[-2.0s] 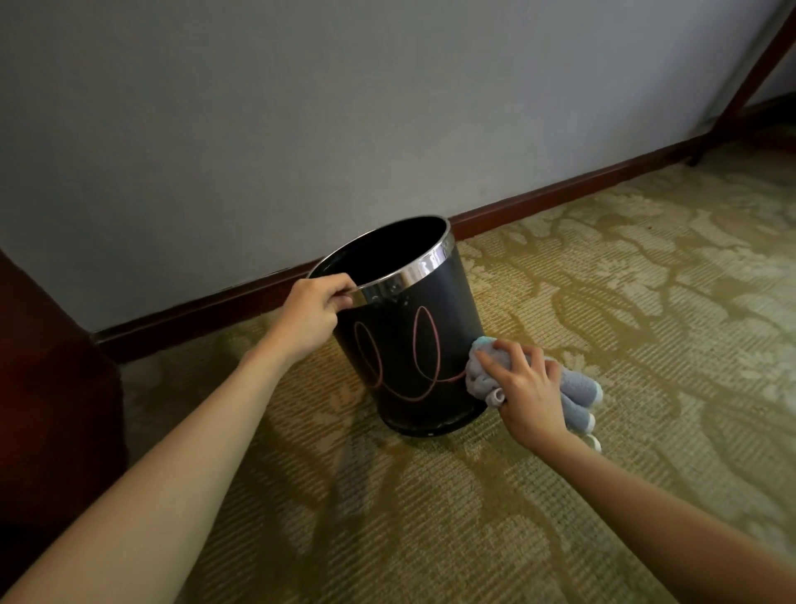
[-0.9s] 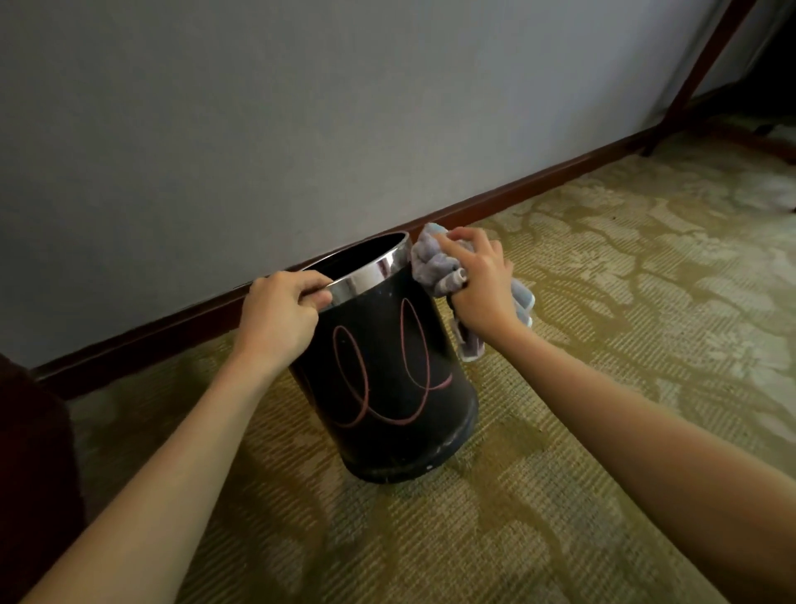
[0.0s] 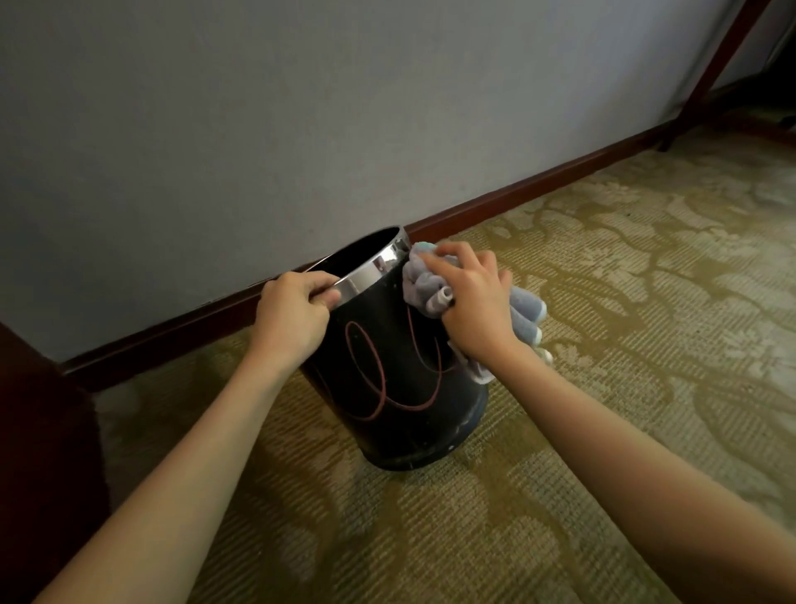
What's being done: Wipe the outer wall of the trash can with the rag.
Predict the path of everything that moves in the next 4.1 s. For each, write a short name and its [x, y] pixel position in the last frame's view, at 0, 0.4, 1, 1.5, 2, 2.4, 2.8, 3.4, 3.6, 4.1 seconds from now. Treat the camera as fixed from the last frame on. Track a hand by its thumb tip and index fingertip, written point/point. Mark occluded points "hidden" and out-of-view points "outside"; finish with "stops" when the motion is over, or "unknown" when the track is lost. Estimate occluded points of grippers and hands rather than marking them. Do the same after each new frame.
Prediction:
gray-purple rag: [463, 303] [506, 390] [481, 309] [507, 383] [476, 336] [474, 325] [510, 384] [471, 320] [493, 367] [491, 370]
left hand: [333, 290]/[347, 284] [315, 284]/[330, 284] [365, 300]/[381, 299] [317, 282]/[327, 280] [334, 293]/[344, 290] [349, 277]/[358, 283] [341, 271]/[350, 269] [371, 275]/[378, 274] [360, 271]/[366, 270] [345, 279]/[358, 278]
right hand: [450, 289]/[419, 250] [484, 400]/[455, 356] [470, 301]/[439, 258] [478, 402]/[457, 357] [456, 328]/[427, 290] [454, 332]/[431, 289] [490, 390]/[467, 348] [463, 327]/[441, 276] [467, 369]/[454, 328] [481, 363]/[457, 322]

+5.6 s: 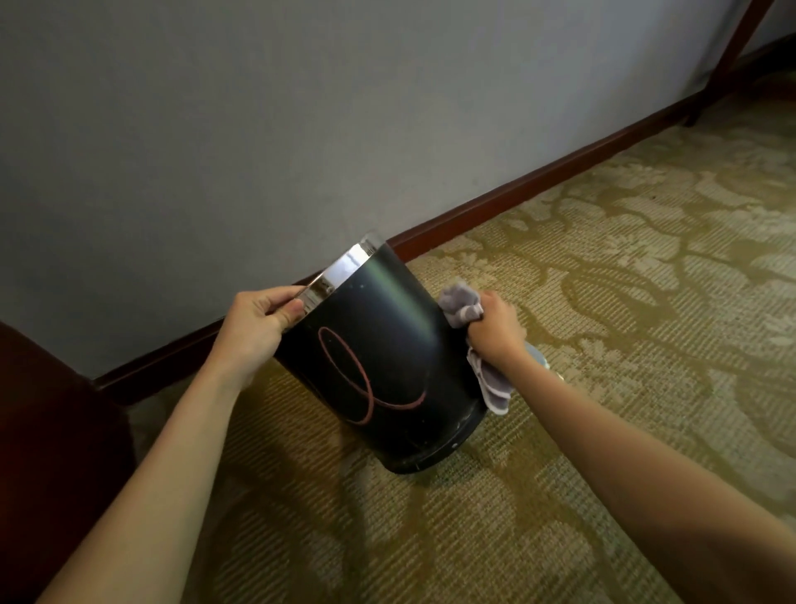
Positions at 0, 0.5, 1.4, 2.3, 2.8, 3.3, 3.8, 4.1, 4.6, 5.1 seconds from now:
black trash can with silver rim: [382, 355] [382, 361] [408, 356] [406, 349] [402, 343] [399, 348] [396, 343] [394, 343] [377, 340] [376, 341]
gray-purple rag: [488, 344] [445, 305] [481, 327] [482, 335] [522, 371] [485, 324] [538, 379] [494, 356] [513, 365] [454, 325]
left hand: [302, 299]/[323, 289] [302, 316]/[324, 302] [362, 293]/[382, 281] [363, 274]/[370, 267] [348, 270]/[356, 266] [375, 279]/[380, 284] [347, 274]/[351, 268] [367, 277]/[369, 275] [319, 276]/[320, 270] [354, 279]/[359, 278]
right hand: [476, 318]/[457, 310] [444, 292]/[415, 240] [484, 324]/[463, 263] [481, 330]/[459, 279] [508, 359]/[487, 322] [466, 340]/[439, 288] [515, 387]/[491, 348] [462, 365]/[442, 323] [486, 374]/[465, 337] [427, 337]/[401, 292]

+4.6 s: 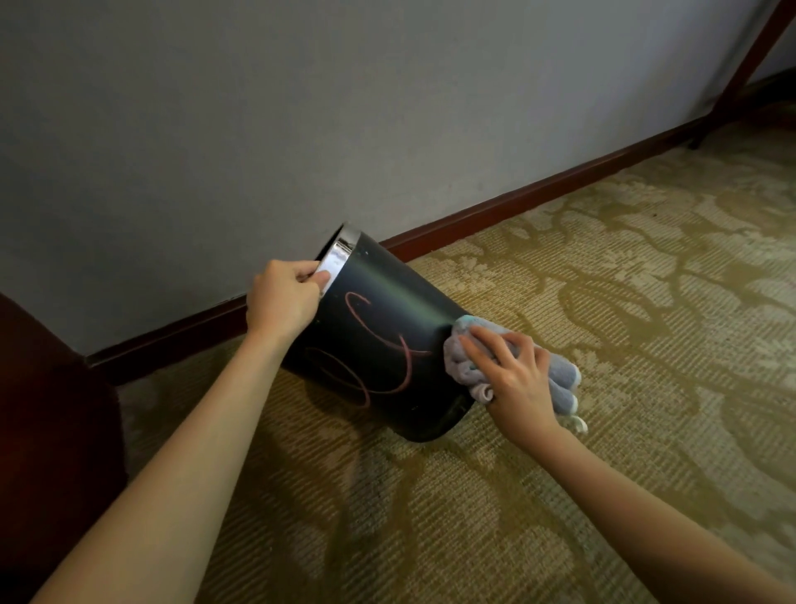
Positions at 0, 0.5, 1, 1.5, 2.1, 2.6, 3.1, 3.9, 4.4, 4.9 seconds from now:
black trash can with silver rim: [376, 335] [375, 335] [376, 336] [393, 331] [396, 328] [391, 322] [406, 326] [399, 324] [392, 318] [387, 316]
gray-purple rag: [507, 369] [452, 325] [519, 373] [536, 396] [534, 392] [477, 327] [515, 379] [524, 399] [468, 351] [473, 360]
left hand: [323, 267]/[323, 262] [357, 272]/[361, 272] [329, 272]/[336, 265] [340, 348]/[341, 308] [316, 334]/[340, 321] [318, 330]/[341, 312] [345, 327]/[373, 307] [335, 322]/[354, 311] stops
right hand: [480, 376]/[462, 338] [425, 334]/[403, 289] [492, 383]/[471, 340] [509, 379]/[494, 341] [516, 375]/[494, 334] [463, 323]/[442, 281] [511, 364]/[487, 314] [507, 381]/[485, 339] [446, 368]/[428, 321] [451, 360]/[432, 314]

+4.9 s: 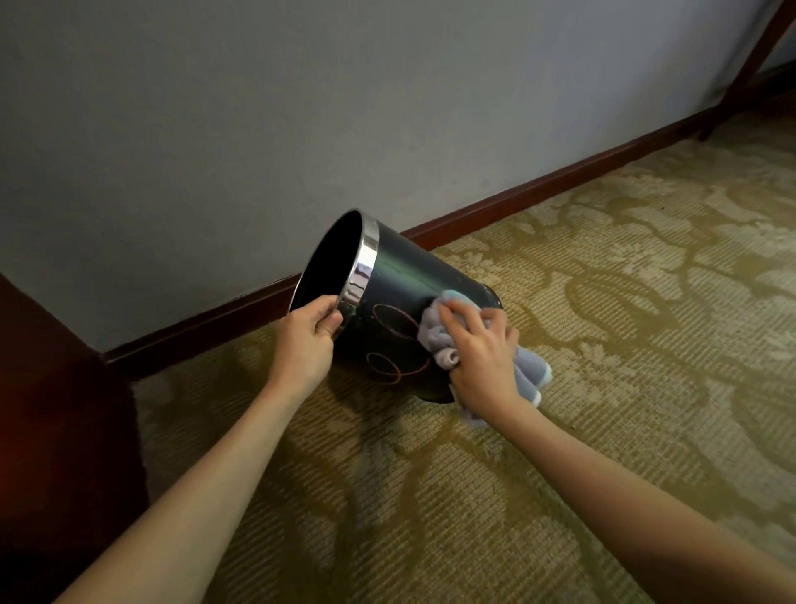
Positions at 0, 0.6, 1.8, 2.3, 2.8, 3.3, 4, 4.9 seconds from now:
black trash can with silver rim: [392, 308] [401, 307] [425, 309] [413, 308] [433, 364] [423, 351] [416, 345] [426, 339]
gray-purple rag: [478, 351] [506, 352] [471, 277] [511, 342] [540, 357] [488, 316] [506, 336] [531, 346]
left hand: [335, 314]/[357, 304] [355, 312]/[376, 301] [382, 322]/[412, 311] [364, 314]/[383, 319] [402, 293]/[416, 305] [403, 261]/[413, 258] [324, 303]/[348, 281] [353, 289]/[373, 271]
right hand: [456, 351]/[437, 306] [510, 338]/[504, 296] [483, 238]/[502, 205] [515, 325]/[533, 289] [543, 335]/[547, 289] [500, 318]/[482, 271] [514, 332]/[498, 287] [531, 338]/[507, 301]

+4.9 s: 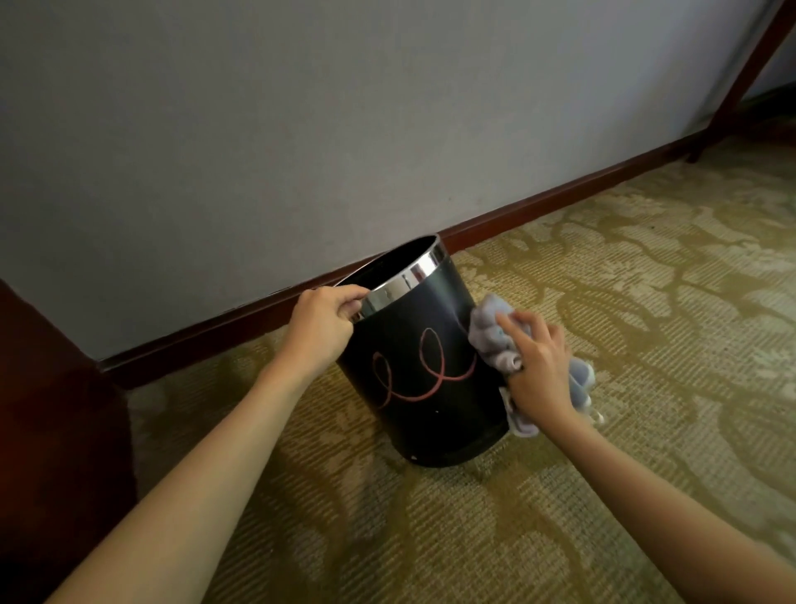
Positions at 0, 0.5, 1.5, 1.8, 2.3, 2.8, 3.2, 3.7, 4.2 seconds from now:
black trash can with silver rim: [418, 352] [420, 345] [436, 341] [422, 338] [416, 336] [416, 338] [419, 334] [414, 331] [405, 327]
gray-purple rag: [520, 361] [528, 372] [534, 388] [524, 379] [484, 334] [514, 374] [485, 332] [507, 377] [489, 351]
left hand: [348, 303]/[368, 286] [354, 290]/[365, 277] [395, 280]/[406, 279] [372, 283]/[378, 272] [370, 283]/[382, 280] [372, 286]/[379, 277] [388, 281]/[397, 295] [370, 278]/[378, 274] [369, 274]/[383, 279]
right hand: [520, 353]/[497, 317] [524, 368]/[503, 333] [535, 396]/[525, 350] [527, 380]/[513, 327] [492, 345]/[466, 298] [513, 376]/[495, 328] [492, 347]/[471, 299] [504, 382]/[485, 333] [482, 362]/[465, 318]

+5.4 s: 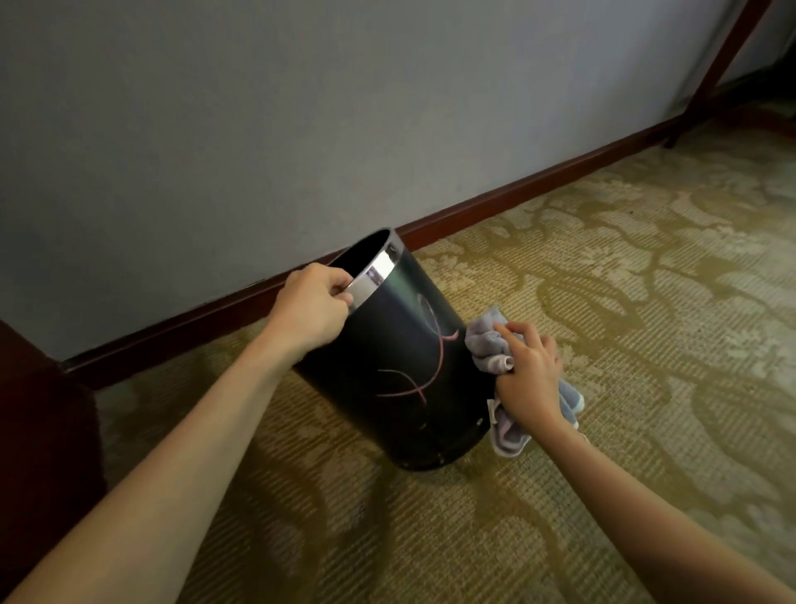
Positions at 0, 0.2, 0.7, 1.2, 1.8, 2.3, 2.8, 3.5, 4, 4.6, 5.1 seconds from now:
black trash can with silver rim: [394, 351] [385, 367] [388, 364] [386, 365] [373, 359] [380, 359] [356, 356] [364, 350] [382, 348] [387, 341] [365, 340]
gray-purple rag: [512, 377] [503, 386] [444, 309] [504, 391] [497, 390] [436, 321] [482, 386] [466, 362] [441, 336] [505, 387] [448, 367]
left hand: [344, 292]/[358, 302] [350, 292]/[361, 297] [349, 285]/[360, 286] [362, 284]/[372, 290] [320, 279]/[337, 285] [348, 274]/[360, 270] [302, 275]/[318, 272] [336, 260]/[349, 263] [357, 257]/[364, 252] [345, 253]/[345, 250] [323, 256]/[321, 265]
right hand: [516, 372]/[495, 325] [510, 366]/[483, 333] [456, 289]/[422, 258] [501, 349]/[486, 352] [497, 375]/[473, 334] [440, 324]/[411, 266] [474, 385]/[453, 343] [458, 371]/[440, 327] [426, 336]/[408, 298] [494, 383]/[474, 341] [428, 386]/[408, 341]

